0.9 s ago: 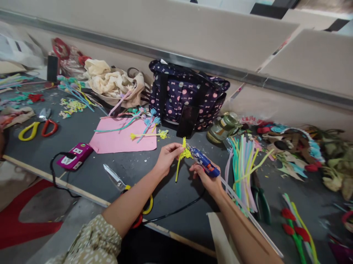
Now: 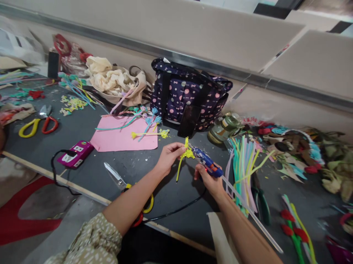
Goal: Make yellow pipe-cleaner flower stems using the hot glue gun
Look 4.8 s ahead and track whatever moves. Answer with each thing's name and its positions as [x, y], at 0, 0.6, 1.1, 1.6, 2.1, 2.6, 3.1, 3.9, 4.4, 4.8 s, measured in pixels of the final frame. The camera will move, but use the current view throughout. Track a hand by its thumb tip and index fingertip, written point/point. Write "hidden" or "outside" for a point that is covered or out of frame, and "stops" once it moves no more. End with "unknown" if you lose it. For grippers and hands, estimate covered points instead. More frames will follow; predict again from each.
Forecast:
blue hot glue gun: [206, 162] [207, 163] [206, 162] [206, 162] [205, 163] [205, 162] [208, 154] [202, 151] [211, 151] [217, 151]
yellow pipe-cleaner flower stem: [181, 159] [181, 160] [181, 160] [181, 160] [179, 157] [178, 155] [177, 157] [177, 159] [177, 162] [176, 166]
left hand: [187, 148]/[187, 150] [187, 148]/[187, 150] [187, 148]/[187, 150] [187, 148]/[187, 150] [185, 147]/[186, 149] [184, 146]/[184, 149] [181, 143]/[180, 145] [183, 146]/[181, 147] [187, 150]/[185, 152] [192, 157]/[190, 159]
right hand: [196, 165]/[197, 171] [195, 166]/[197, 171] [195, 166]/[197, 171] [194, 167]/[197, 171] [194, 166]/[196, 168] [194, 165]/[198, 168] [200, 158]/[201, 158] [198, 156]/[199, 154] [202, 154]/[203, 155] [206, 154]/[207, 155]

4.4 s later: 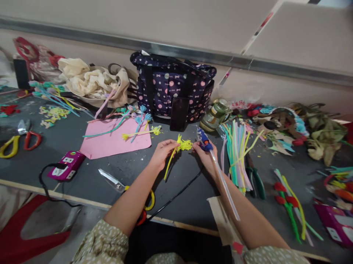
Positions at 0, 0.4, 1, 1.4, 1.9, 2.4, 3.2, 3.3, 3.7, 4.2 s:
yellow pipe-cleaner flower stem: [172, 157] [171, 161] hidden hidden hidden hidden [174, 164] stops
left hand: [180, 144]/[178, 146] [185, 149]/[184, 152] [183, 154]/[184, 155] [182, 155]/[184, 156] [182, 155]/[184, 156] [183, 155]/[184, 157] [186, 153]/[186, 156] stops

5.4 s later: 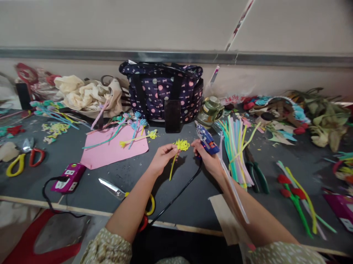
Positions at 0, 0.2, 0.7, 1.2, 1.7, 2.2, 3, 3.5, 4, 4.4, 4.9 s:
blue hot glue gun: [206, 139] [205, 141] [199, 143] [196, 143] [193, 146] [194, 151] stops
yellow pipe-cleaner flower stem: [174, 161] [173, 159] [169, 157] [165, 154] stops
left hand: [180, 149]/[179, 152] [176, 146]/[177, 150] [174, 146]/[173, 145] [169, 142]/[169, 145] [167, 141]/[168, 143] [170, 143]/[169, 143] [171, 144]/[171, 143] stops
right hand: [195, 143]/[194, 145] [195, 144]/[191, 146] [190, 147]/[190, 146] [187, 149]/[190, 146] [186, 152]/[187, 146] [187, 157]/[187, 155] [187, 157]/[188, 158] [186, 157]/[189, 158] [186, 157]/[190, 159] stops

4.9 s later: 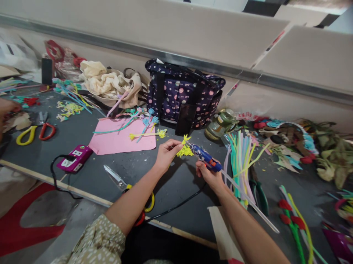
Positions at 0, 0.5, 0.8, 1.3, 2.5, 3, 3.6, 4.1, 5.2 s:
blue hot glue gun: [205, 157] [206, 157] [206, 157] [205, 157] [204, 157] [201, 157] [200, 157] [213, 148] [193, 146]
left hand: [182, 146]/[184, 146] [182, 146]/[183, 146] [182, 146]/[183, 146] [182, 146]/[183, 146] [182, 145]/[184, 146] [180, 145]/[182, 146] [178, 144]/[179, 143] [178, 142]/[177, 142] [182, 144]/[180, 146]
right hand: [195, 161]/[198, 167] [195, 162]/[198, 168] [195, 161]/[198, 167] [194, 161]/[198, 165] [194, 161]/[196, 164] [193, 161]/[195, 164] [192, 162]/[194, 162] [204, 150]/[205, 151] [189, 151]/[192, 151]

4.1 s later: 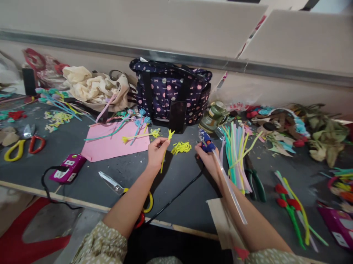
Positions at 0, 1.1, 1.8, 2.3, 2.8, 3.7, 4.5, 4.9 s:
blue hot glue gun: [206, 142] [187, 143] [207, 139] [204, 140] [203, 141] [202, 140] [201, 146] [201, 150]
yellow pipe-cleaner flower stem: [165, 151] [167, 154] [168, 163] [169, 167] [168, 167] [167, 166] [174, 160] [172, 153]
left hand: [170, 141]/[169, 141] [174, 142]/[173, 144] [182, 150]/[181, 151] [184, 154]/[184, 155] [184, 154]/[184, 154] [183, 153]/[183, 154] [183, 150]/[181, 151] [175, 143]/[177, 143]
right hand: [197, 146]/[198, 147] [184, 148]/[186, 148] [196, 145]/[197, 144] [192, 145]/[194, 146] stops

